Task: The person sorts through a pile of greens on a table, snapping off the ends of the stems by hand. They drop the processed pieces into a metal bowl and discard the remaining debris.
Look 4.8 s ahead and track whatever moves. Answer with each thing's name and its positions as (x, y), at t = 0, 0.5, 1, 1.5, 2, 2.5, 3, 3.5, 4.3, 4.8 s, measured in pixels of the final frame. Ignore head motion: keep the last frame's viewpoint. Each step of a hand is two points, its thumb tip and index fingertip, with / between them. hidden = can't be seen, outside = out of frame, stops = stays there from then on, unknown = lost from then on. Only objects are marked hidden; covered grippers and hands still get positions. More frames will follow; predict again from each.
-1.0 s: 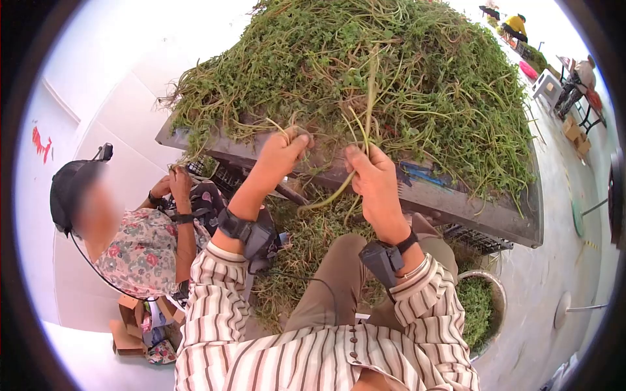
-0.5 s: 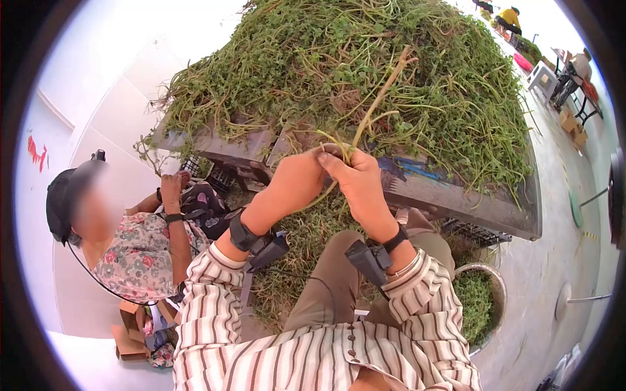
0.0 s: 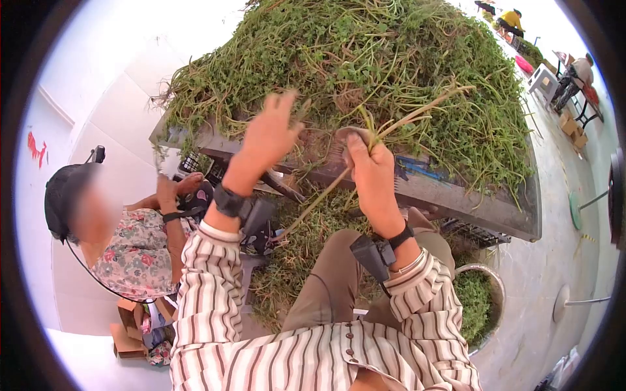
long thick branched green stem: (370, 145) (379, 142) (361, 135) (334, 124) (358, 136) (344, 131) (312, 130) (329, 136) (530, 250) hidden
left hand: (297, 121)/(293, 96) (320, 195)/(320, 171) (334, 181)/(335, 171) (301, 178)/(299, 168) (296, 175)/(295, 162) (280, 149)/(279, 137) (302, 137)/(315, 134) (322, 159)/(327, 153) (313, 206)/(303, 179) (328, 219)/(316, 190)
right hand: (349, 136)/(340, 138) (372, 125)/(356, 128) (342, 138)/(335, 140) (343, 136)/(341, 137) (345, 138)/(341, 151) (341, 149)/(339, 171) (311, 167)/(313, 188) (325, 148)/(315, 147) (549, 254)/(543, 240) (546, 229)/(547, 225)

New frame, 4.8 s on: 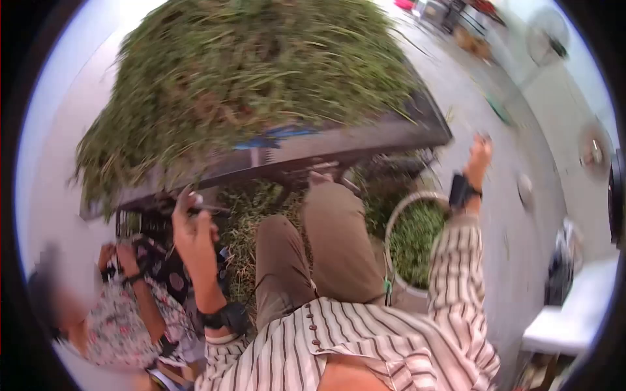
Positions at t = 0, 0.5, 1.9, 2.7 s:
thin curved leafy stem: hidden hidden (182, 106) (195, 173)
left hand: (202, 211)/(186, 191) (208, 201)/(193, 180) (160, 90)/(171, 89) (197, 192)/(198, 177)
right hand: (476, 137)/(476, 132) (270, 149)/(256, 129) (253, 87)/(242, 89) (201, 139)/(200, 147)

